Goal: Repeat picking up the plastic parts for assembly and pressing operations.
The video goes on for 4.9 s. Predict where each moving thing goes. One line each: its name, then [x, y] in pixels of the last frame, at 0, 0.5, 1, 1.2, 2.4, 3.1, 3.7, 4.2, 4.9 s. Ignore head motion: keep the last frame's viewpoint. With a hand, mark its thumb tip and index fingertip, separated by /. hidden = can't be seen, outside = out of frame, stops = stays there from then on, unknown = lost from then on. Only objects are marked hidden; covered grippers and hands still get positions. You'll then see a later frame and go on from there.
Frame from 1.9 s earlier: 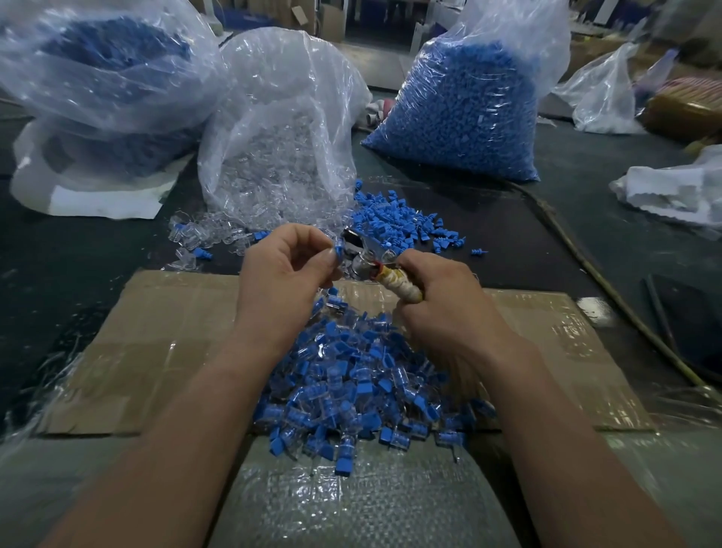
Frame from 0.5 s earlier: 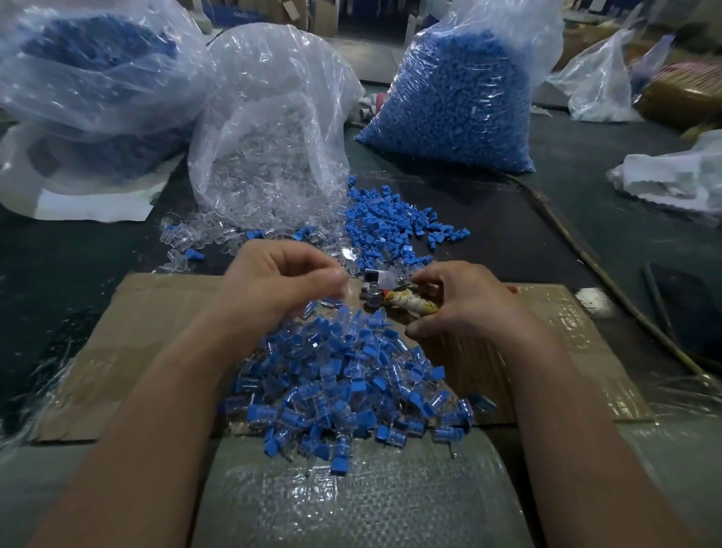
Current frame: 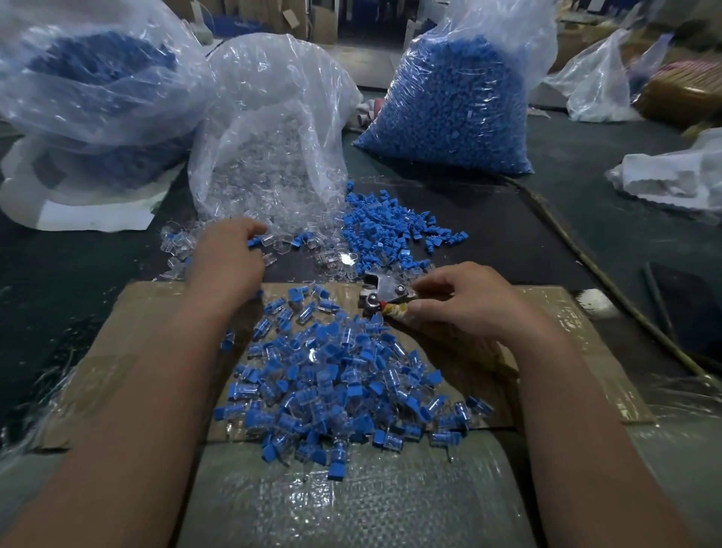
pliers with taped handle: [399, 307] [411, 314] [411, 314] [411, 314] [411, 314] [411, 314] [411, 314] [411, 314] [411, 292]
clear plastic housing: hidden [283, 242] [320, 266] [322, 265] [339, 265] [347, 277] [349, 279] [341, 268] [342, 265]
small blue plastic insert: hidden hidden hidden hidden [346, 266] [352, 278] [355, 279] [334, 268] [334, 265]
left hand: [251, 245]/[259, 216] [287, 237]/[288, 240] [319, 273]/[320, 258] [321, 271]/[320, 256] [341, 270]/[342, 257] [346, 283]/[344, 277] [344, 284]/[350, 275] [330, 274]/[332, 268] [328, 271]/[330, 265]
right hand: [401, 303]/[405, 281] [420, 276]/[420, 271] [409, 238]/[403, 241] [394, 255]/[395, 251] [342, 267]/[344, 264] [341, 292]/[339, 257] [350, 288]/[348, 251] [390, 281]/[395, 254] [432, 314]/[423, 305]

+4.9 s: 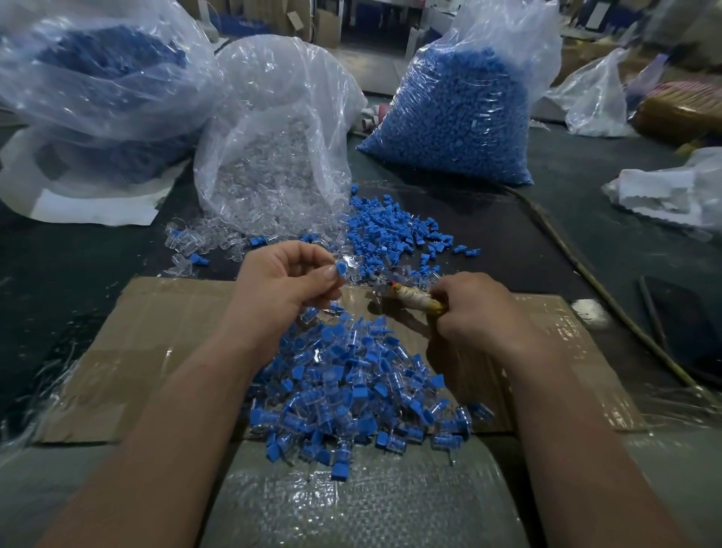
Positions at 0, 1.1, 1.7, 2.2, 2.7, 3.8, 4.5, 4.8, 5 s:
pliers with taped handle: [413, 297] [391, 283] [393, 290] [409, 306] [405, 308] [404, 311] [413, 318] stops
clear plastic housing: [349, 268] [344, 258] [317, 248] hidden hidden hidden hidden hidden hidden
small blue plastic insert: [341, 268] [338, 257] [312, 247] hidden hidden hidden hidden hidden hidden
clear plastic housing: hidden hidden hidden hidden hidden [328, 248] [348, 262] stops
left hand: [335, 274]/[338, 268] [333, 259]/[338, 254] [307, 252]/[309, 244] [356, 319]/[353, 315] [282, 242]/[278, 224] [327, 248]/[325, 244] [342, 267]/[341, 262] stops
right hand: [434, 319]/[425, 310] [398, 312]/[394, 292] [391, 312]/[384, 279] [402, 335]/[406, 278] [398, 313]/[407, 285] [404, 305]/[408, 288] [421, 245]/[431, 253] [415, 258]/[425, 257] [413, 237]/[421, 240]

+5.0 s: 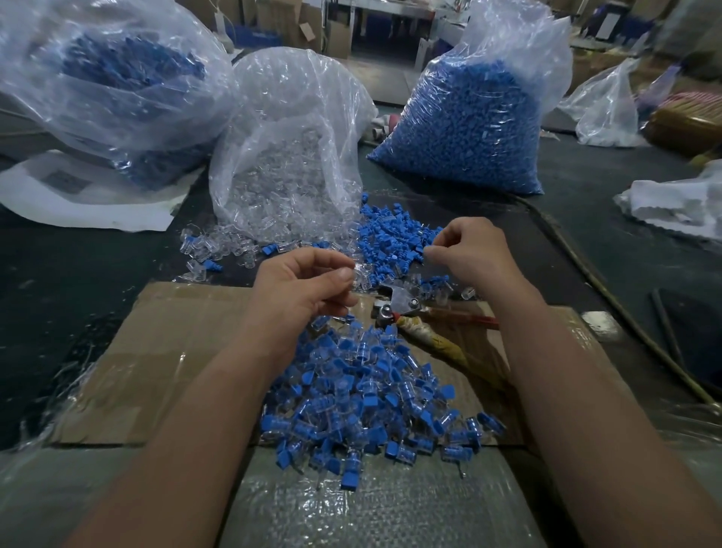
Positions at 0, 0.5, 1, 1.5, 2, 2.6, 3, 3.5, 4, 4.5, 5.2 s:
pliers with taped handle: [422, 328] [422, 328] [422, 328] [422, 328] [422, 328] [422, 328] [424, 326] [437, 296] [411, 294] [409, 300] [421, 303]
clear plastic housing: [360, 270] [362, 273] [364, 281] [365, 281] [369, 288] [364, 276] [364, 278] [363, 276] [361, 269] [360, 272] [359, 276]
small blue plastic insert: [426, 251] [370, 274] [368, 283] [369, 286] [375, 289] [364, 283] [364, 283] [356, 274] [355, 267] [355, 271] [349, 274]
left hand: [353, 276]/[356, 267] [359, 280]/[361, 271] [364, 286]/[369, 276] [361, 288]/[365, 282] [369, 298]/[371, 287] [357, 287]/[360, 280] [357, 289]/[359, 281] [350, 278]/[353, 274] [347, 273]/[353, 266] [348, 274]/[354, 268] [338, 275]/[344, 266]
right hand: [423, 247]/[431, 250] [369, 273]/[378, 277] [366, 285]/[364, 288] [360, 301]/[356, 270] [370, 295]/[364, 256] [436, 330]/[439, 291] [429, 351]/[436, 313] [440, 320]/[443, 298] [414, 321]/[416, 297] [407, 328]/[412, 313] [425, 323]/[421, 301]

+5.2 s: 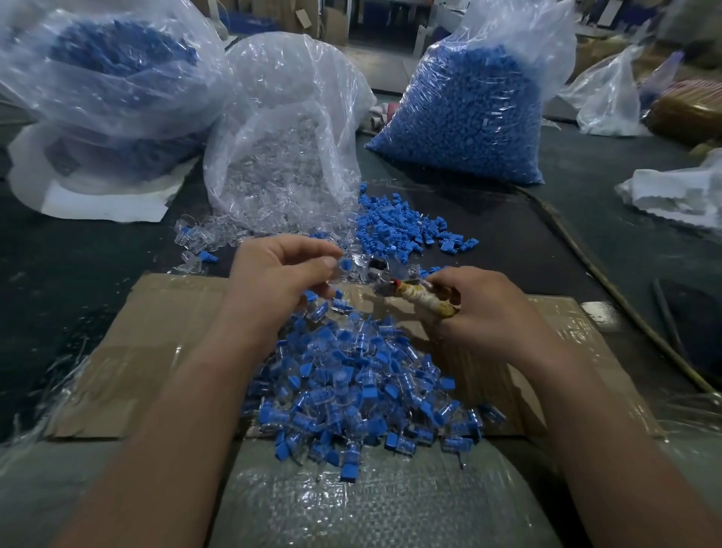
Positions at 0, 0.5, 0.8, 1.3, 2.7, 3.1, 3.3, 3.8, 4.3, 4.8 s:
pliers with taped handle: [420, 294] [406, 311] [419, 322] stops
clear plastic housing: hidden hidden hidden hidden [336, 274] [345, 277] [350, 269] [353, 265] [357, 267] [361, 267]
small blue plastic insert: hidden hidden hidden hidden hidden hidden hidden [429, 278] [421, 251] [376, 265]
left hand: [335, 265]/[341, 256] [379, 327]/[379, 318] [299, 256]/[299, 250] [288, 245]/[294, 223] [333, 282]/[337, 265] [360, 284]/[325, 281] [360, 277]/[325, 277] [367, 280]/[336, 275] [353, 270]/[349, 266] [357, 274]/[354, 267]
right hand: [425, 314]/[420, 292] [403, 328]/[411, 285] [415, 239]/[415, 240] [449, 251]/[446, 256] [439, 253]/[432, 253] [456, 255]/[449, 247] [441, 278]/[419, 260] [426, 272]/[423, 269] [415, 246]/[422, 248] [378, 259]/[384, 262]

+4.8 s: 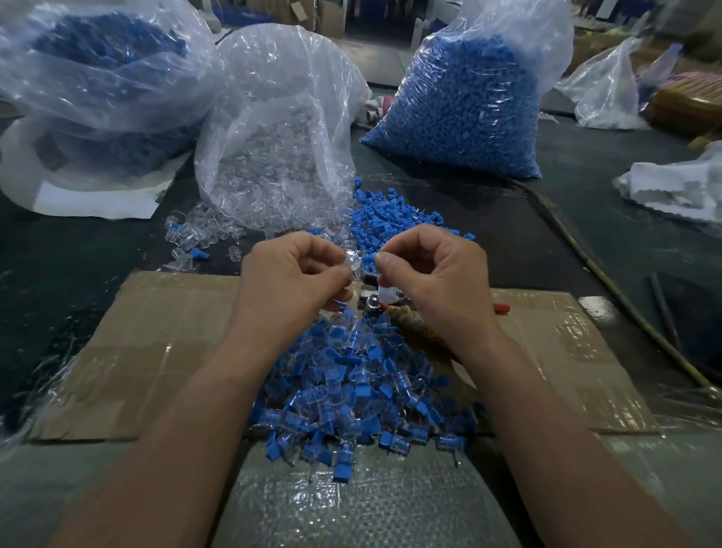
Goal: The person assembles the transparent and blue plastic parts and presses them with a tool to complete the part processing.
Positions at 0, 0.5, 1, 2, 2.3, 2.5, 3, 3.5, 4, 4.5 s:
pliers with taped handle: [404, 316] [404, 316] [404, 316] [404, 316] [416, 316] [414, 307] [409, 272] [403, 281] [401, 282] [424, 308]
small blue plastic insert: [370, 261] [364, 268] [365, 269] [354, 268] [356, 267] [353, 265] [347, 253] [346, 254] [346, 256] hidden
left hand: [351, 270]/[347, 263] [361, 273]/[361, 268] [357, 271]/[359, 264] [349, 273]/[348, 268] [352, 273]/[351, 268] [350, 270]/[348, 265] [342, 260]/[342, 254] [342, 260]/[345, 255] [341, 259]/[343, 255] [329, 284]/[325, 278]
right hand: [372, 254]/[377, 257] [356, 267]/[364, 274] [357, 278]/[358, 231] [425, 296]/[427, 262] [421, 354]/[422, 294] [428, 324]/[426, 305] [417, 307]/[417, 278] [408, 314]/[406, 290] [407, 311]/[400, 287] [426, 338]/[424, 283]

